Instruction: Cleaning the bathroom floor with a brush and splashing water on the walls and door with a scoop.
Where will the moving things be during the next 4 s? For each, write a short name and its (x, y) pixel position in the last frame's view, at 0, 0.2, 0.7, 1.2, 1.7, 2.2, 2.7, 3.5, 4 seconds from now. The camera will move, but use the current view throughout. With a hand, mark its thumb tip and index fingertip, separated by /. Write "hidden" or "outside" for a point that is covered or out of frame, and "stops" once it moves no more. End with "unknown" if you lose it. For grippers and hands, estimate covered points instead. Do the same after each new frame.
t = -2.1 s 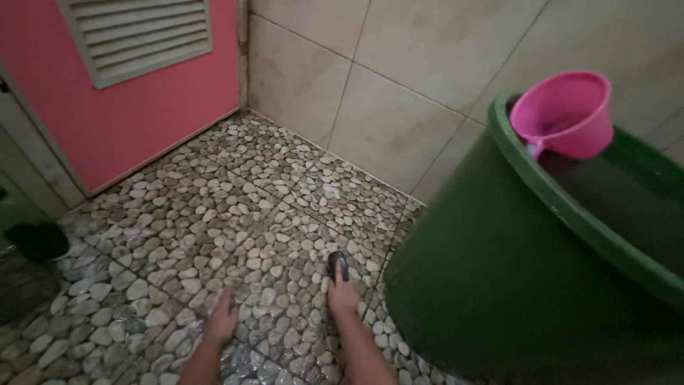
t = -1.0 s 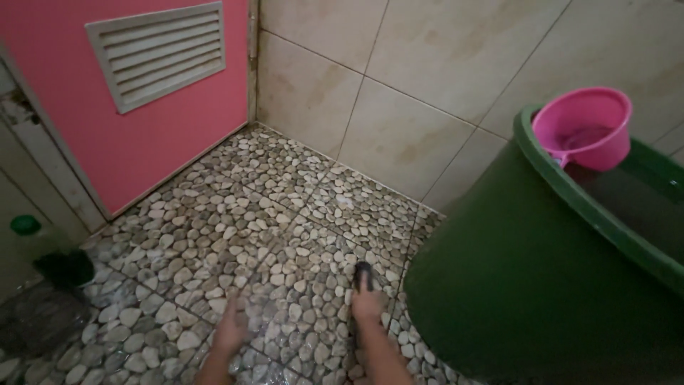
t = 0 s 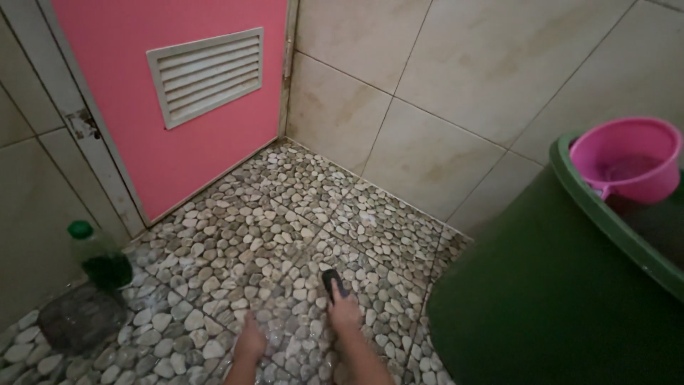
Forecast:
dark scrub brush: (333, 286) (322, 293) (258, 319) (293, 287) (325, 255) (312, 256) (250, 326) (334, 277) (367, 275)
left hand: (261, 335)/(247, 306) (273, 335)/(255, 300) (249, 342)/(223, 317) (261, 341)/(257, 312) (266, 331)/(268, 298) (266, 341)/(259, 304) (230, 368)/(213, 342) (257, 344)/(242, 320) (291, 333)/(280, 309)
right hand: (326, 303)/(334, 277) (319, 310)/(326, 286) (261, 341)/(254, 312) (294, 308)/(290, 281) (326, 269)/(324, 246) (315, 272)/(312, 250) (258, 351)/(247, 322) (330, 293)/(333, 269) (359, 289)/(367, 266)

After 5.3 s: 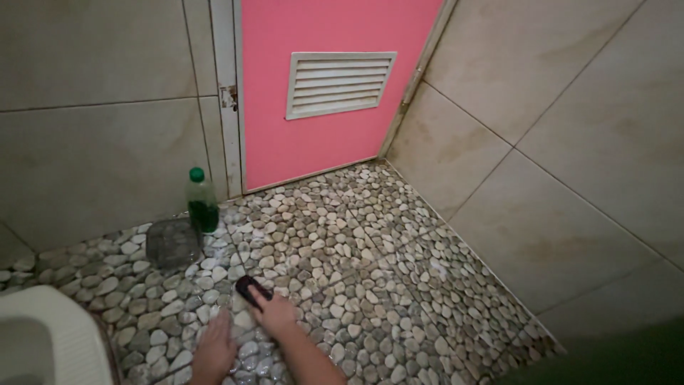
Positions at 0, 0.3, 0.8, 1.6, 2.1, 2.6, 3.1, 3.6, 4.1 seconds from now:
dark scrub brush: (253, 291) (275, 275) (400, 272) (209, 294) (196, 301) (221, 271) (253, 242) (316, 245) (419, 296)
left hand: (234, 337)/(226, 306) (251, 320)/(244, 293) (261, 305)/(259, 280) (183, 336)/(162, 318) (186, 337)/(167, 318) (212, 323)/(200, 306) (243, 305)/(231, 286) (264, 307)/(247, 284) (300, 317)/(290, 289)
right hand: (252, 312)/(248, 285) (269, 295)/(272, 270) (389, 291)/(400, 265) (219, 311)/(208, 291) (205, 318)/(201, 291) (221, 288)/(226, 263) (251, 257)/(258, 236) (308, 258)/(321, 240) (407, 305)/(424, 291)

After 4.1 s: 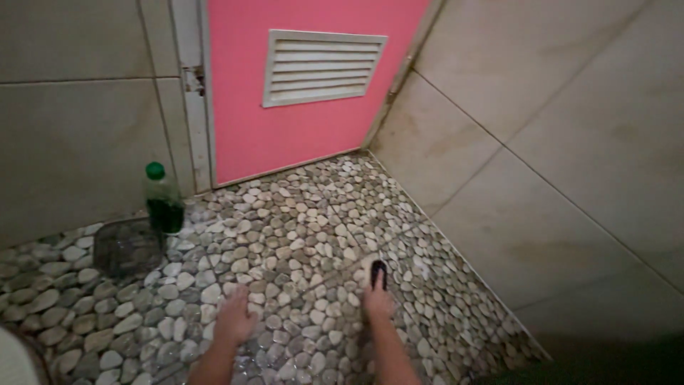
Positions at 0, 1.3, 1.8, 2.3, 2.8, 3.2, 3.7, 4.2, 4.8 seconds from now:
dark scrub brush: (377, 276) (223, 282) (127, 249) (125, 256) (144, 235) (144, 235) hidden hidden hidden
pink plastic water scoop: hidden hidden hidden hidden outside outside outside outside (606, 253)
left hand: (257, 310)/(243, 282) (229, 283)/(228, 264) (152, 252)/(152, 234) (151, 263)/(148, 258) (260, 240)/(258, 226) (334, 254)/(336, 235) (406, 254)/(412, 232) (536, 238)/(540, 230) (574, 250)/(579, 243)
right hand: (367, 283)/(383, 268) (230, 298)/(246, 264) (149, 261)/(152, 237) (176, 272)/(158, 244) (280, 245)/(284, 226) (354, 255)/(364, 241) (437, 244)/(450, 235) (607, 236)/(624, 239) (586, 276)/(582, 278)

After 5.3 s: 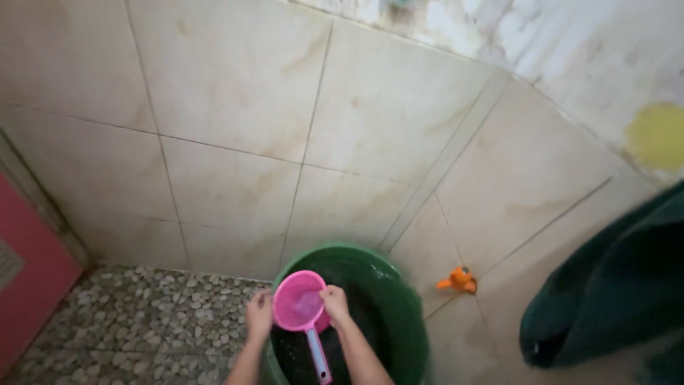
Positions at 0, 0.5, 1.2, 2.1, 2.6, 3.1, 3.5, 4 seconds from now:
pink plastic water scoop: (300, 303) (191, 327) (10, 366) outside outside (10, 246) outside outside
left hand: (271, 292)/(272, 287) (146, 317)/(152, 312) (29, 379)/(68, 380) outside outside outside/(6, 288) outside outside
right hand: (320, 293)/(319, 296) (217, 302)/(220, 308) (79, 340)/(78, 342) (7, 331)/outside (41, 277)/outside (46, 286)/(53, 278) (6, 286)/(11, 271) (25, 292)/(14, 276)

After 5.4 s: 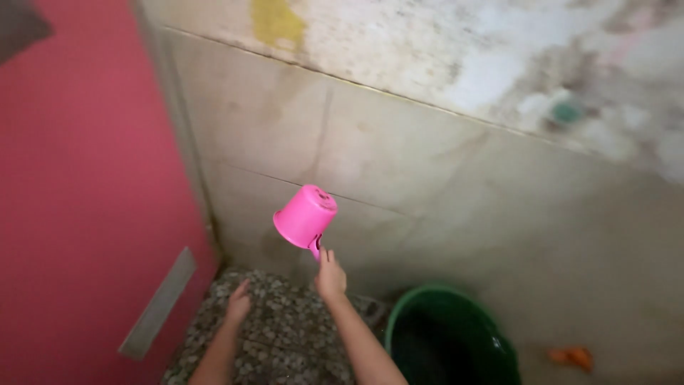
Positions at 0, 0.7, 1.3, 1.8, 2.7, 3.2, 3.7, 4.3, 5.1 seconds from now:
pink plastic water scoop: (306, 216) (475, 317) (451, 350) (473, 335) outside outside outside outside hidden
left hand: (256, 289)/(254, 265) (405, 315)/(410, 295) (435, 316)/(438, 300) (456, 306)/(458, 293) outside outside outside outside unknown
right hand: (321, 275)/(321, 248) (459, 368)/(473, 346) (437, 377)/(436, 375) (450, 365)/(452, 371) outside outside outside outside unknown

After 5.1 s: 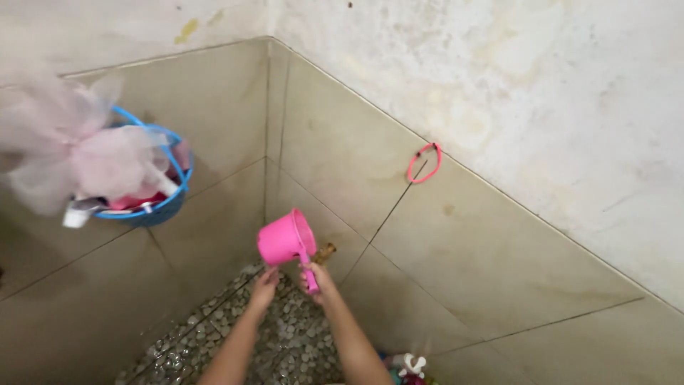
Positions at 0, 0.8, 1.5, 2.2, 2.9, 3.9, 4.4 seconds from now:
pink plastic water scoop: (286, 238) (277, 254) (268, 257) outside outside outside outside
left hand: (280, 270)/(280, 259) (263, 268)/(266, 263) (251, 287)/(253, 278) outside outside outside outside
right hand: (304, 263)/(300, 265) (299, 285)/(291, 286) (293, 298)/(282, 295) outside outside outside outside

